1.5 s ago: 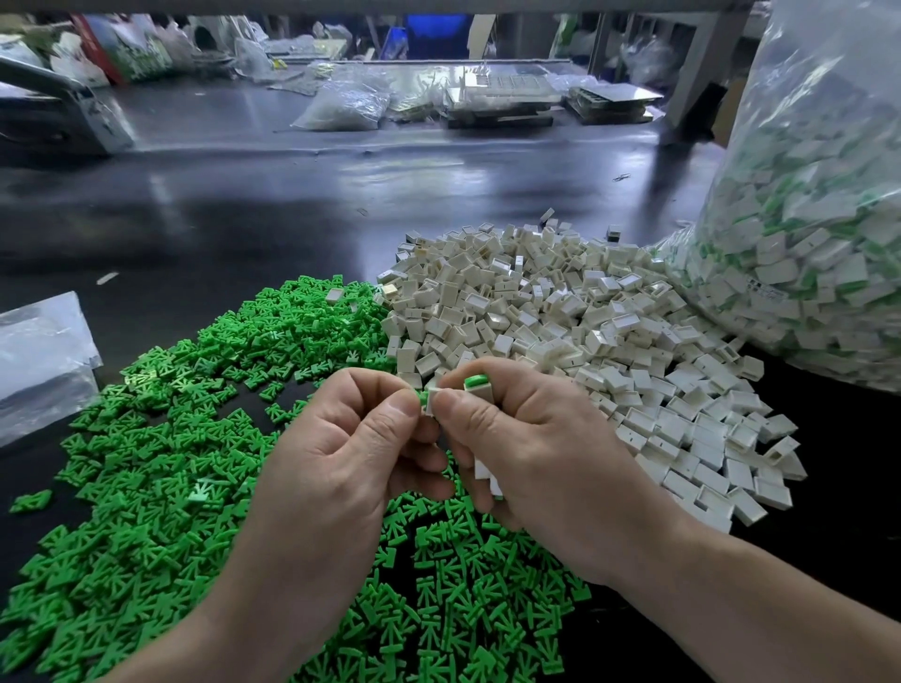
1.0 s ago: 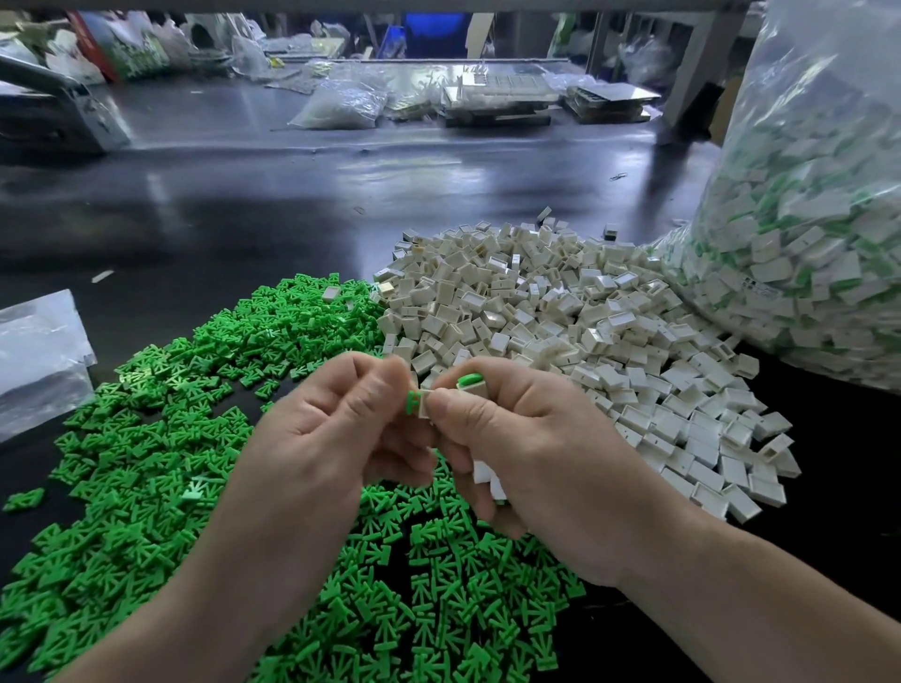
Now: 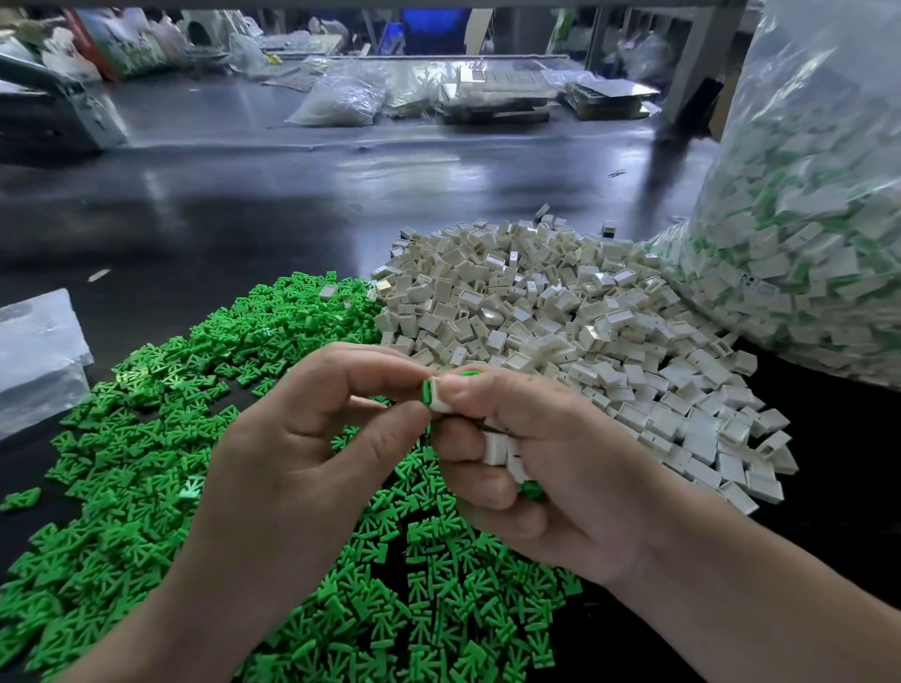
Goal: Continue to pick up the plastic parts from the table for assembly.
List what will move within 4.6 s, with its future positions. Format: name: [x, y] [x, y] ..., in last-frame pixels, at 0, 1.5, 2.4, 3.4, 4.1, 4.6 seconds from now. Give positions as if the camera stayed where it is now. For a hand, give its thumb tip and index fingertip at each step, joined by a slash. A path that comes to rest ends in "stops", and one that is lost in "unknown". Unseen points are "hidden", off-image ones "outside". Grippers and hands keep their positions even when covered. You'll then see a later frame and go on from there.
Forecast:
handful of assembled white and green parts: [507, 456] [579, 360] [545, 394] [498, 457] [503, 457] [528, 418]
white plastic housing: hidden hidden hidden hidden [437, 403] [473, 358]
left hand: [423, 403]/[443, 376] [446, 424]/[450, 405] [425, 416]/[421, 382] [463, 407]/[441, 380] [424, 370]/[421, 395] [407, 442]/[345, 390]
right hand: [431, 394]/[437, 408] [549, 280]/[542, 298] [503, 350]/[492, 338] [431, 394]/[442, 412] [433, 385]/[424, 399] [469, 366]/[472, 374]

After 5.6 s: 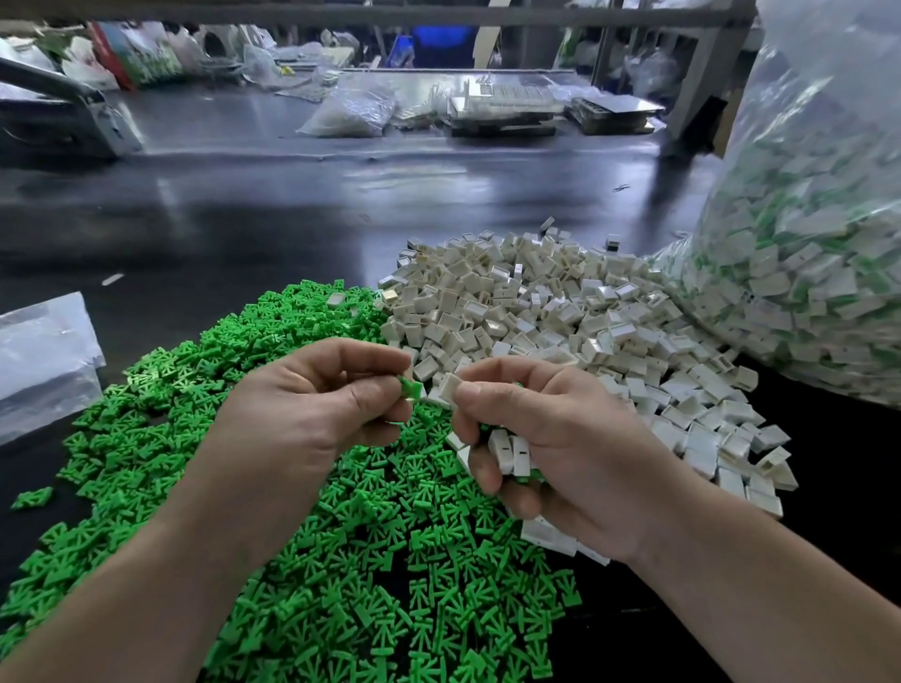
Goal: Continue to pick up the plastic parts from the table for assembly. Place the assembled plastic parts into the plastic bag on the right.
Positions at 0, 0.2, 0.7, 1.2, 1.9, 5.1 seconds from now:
handful of assembled white and green parts: [510, 453] [506, 458] [512, 457] [520, 460] [520, 470] hidden
white plastic housing: [449, 389] [447, 387] [448, 391] [454, 396] [453, 409] hidden
green plastic clip: [410, 387] [424, 383] [433, 382] [439, 394] hidden hidden
left hand: [398, 391]/[410, 367] [412, 395]/[423, 371] [424, 400]/[426, 379] [444, 371]/[474, 366] [460, 412]/[472, 390] [475, 442]/[479, 421]
right hand: [446, 396]/[447, 399] [442, 391]/[443, 401] [448, 394]/[454, 406] [454, 397]/[448, 424] [453, 406]/[450, 422] unknown

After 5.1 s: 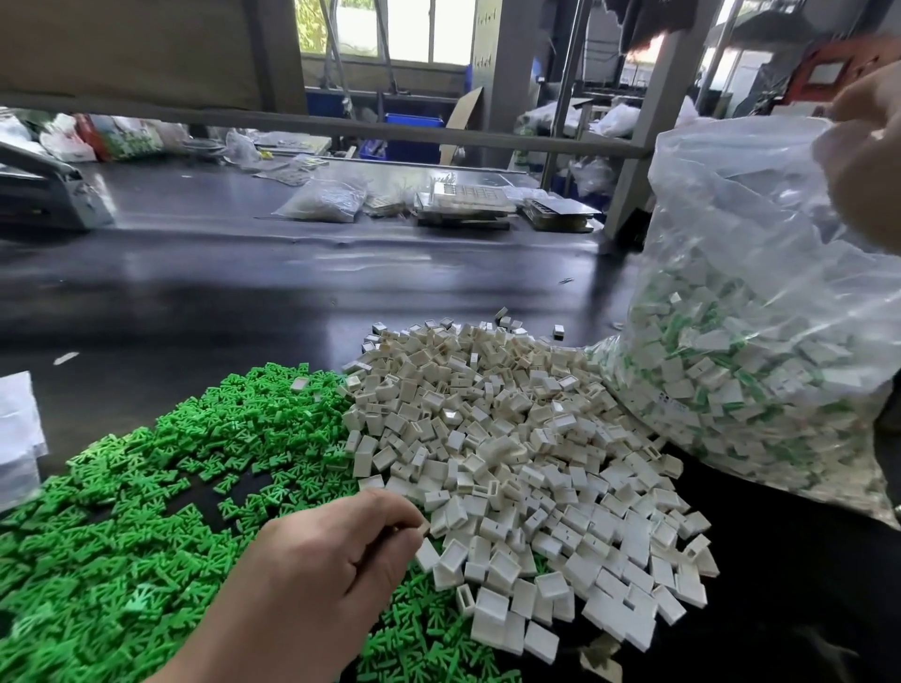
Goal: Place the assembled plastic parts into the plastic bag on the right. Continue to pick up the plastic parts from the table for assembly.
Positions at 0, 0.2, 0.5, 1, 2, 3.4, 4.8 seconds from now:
green plastic clip: hidden hidden hidden hidden [366, 492] [395, 485] [406, 504]
left hand: [425, 546]/[430, 523] [417, 540]/[413, 507] outside/[381, 498] [405, 561]/[406, 548] [386, 503]/[383, 488] [379, 501]/[387, 481] [394, 518]/[400, 490]

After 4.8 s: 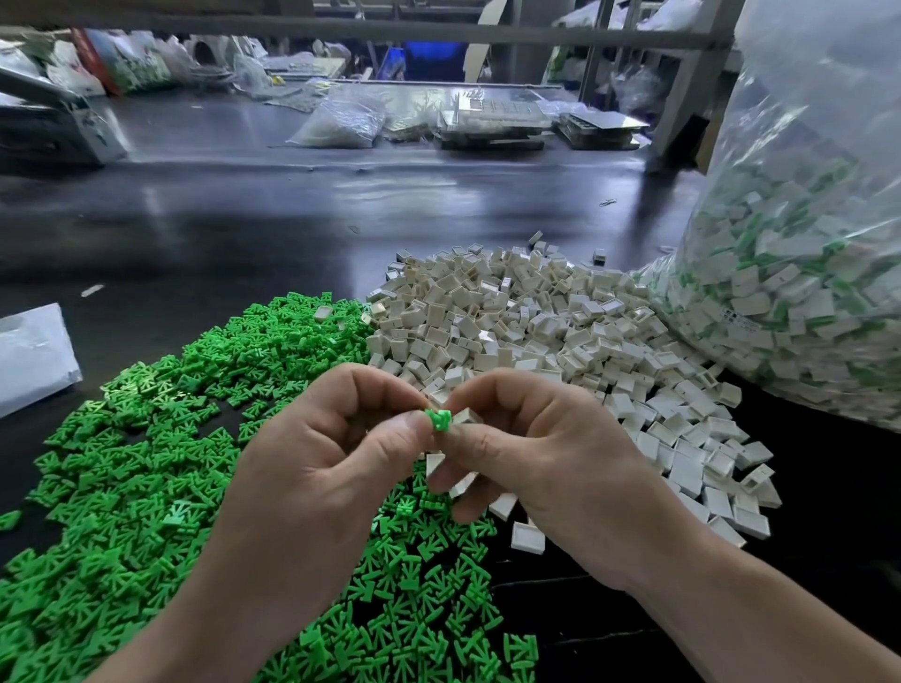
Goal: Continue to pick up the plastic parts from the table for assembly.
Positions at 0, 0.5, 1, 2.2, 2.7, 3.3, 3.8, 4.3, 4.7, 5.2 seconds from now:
white plastic housing: hidden [446, 414] [444, 456] hidden hidden [520, 415] [523, 431] [526, 446] [524, 435] [517, 442]
green plastic clip: [439, 420] [428, 409] [432, 452] hidden hidden [500, 417] hidden hidden hidden hidden
green plastic clip: hidden hidden hidden hidden hidden hidden hidden hidden [439, 476] [414, 431]
left hand: [426, 433]/[431, 406] [419, 422]/[417, 411] [415, 459]/[430, 463] unknown
right hand: [434, 440]/[435, 429] [442, 429]/[423, 423] [436, 457]/[441, 475] [354, 518]/[350, 566] [420, 433]/[420, 468] [516, 385]/[491, 375] [452, 412]/[451, 424] [468, 390]/[464, 392] [469, 386]/[467, 393] [463, 396]/[463, 407]

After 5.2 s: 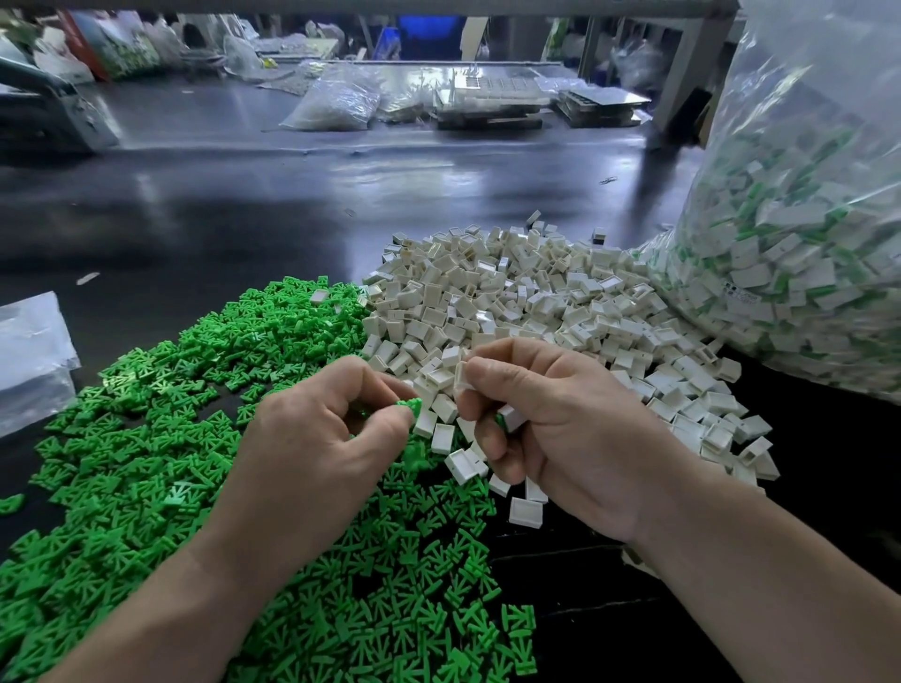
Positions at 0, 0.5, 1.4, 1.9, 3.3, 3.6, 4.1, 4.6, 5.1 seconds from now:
white plastic housing: [462, 376] [444, 385] [434, 392] [433, 393] [433, 392] [439, 387] [447, 380] hidden hidden
green plastic clip: [410, 408] [402, 379] [419, 394] [421, 390] hidden hidden [436, 380] hidden hidden
left hand: [412, 408]/[400, 429] [422, 406]/[391, 387] [411, 396]/[412, 370] [410, 379]/[419, 379] [430, 388]/[462, 361] [438, 400]/[459, 373] [411, 364]/[435, 360] [436, 439]/[433, 401] [439, 403]/[427, 368]
right hand: [458, 373]/[458, 383] [445, 393]/[438, 385] [432, 399]/[426, 410] [439, 392]/[431, 407] [436, 380]/[436, 424] [431, 396]/[415, 425] [448, 379]/[459, 419] [481, 358]/[486, 366] [446, 367]/[454, 395]

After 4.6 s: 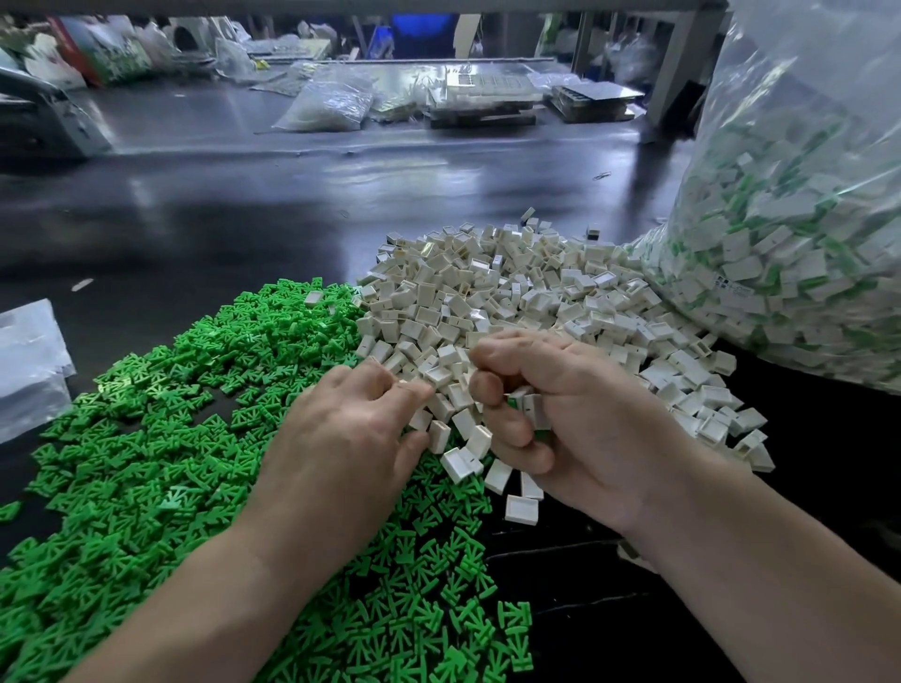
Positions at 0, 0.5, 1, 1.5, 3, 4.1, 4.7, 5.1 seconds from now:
white plastic housing: hidden [434, 379] [475, 378] [473, 371] [419, 405] hidden [540, 371] hidden
green plastic clip: hidden hidden hidden hidden [405, 404] hidden [536, 373] hidden
left hand: [430, 438]/[427, 400] [431, 402]/[418, 367] [427, 491]/[404, 438] [403, 492]/[400, 478] [403, 392]/[418, 383] [421, 406]/[436, 381] [386, 390]/[398, 386] [465, 473]/[464, 435]
right hand: [472, 356]/[477, 365] [437, 366]/[446, 393] [464, 358]/[461, 365] [460, 352]/[450, 385] [425, 401]/[426, 427] [426, 396]/[424, 422] [509, 336]/[501, 352] [472, 355]/[469, 369]

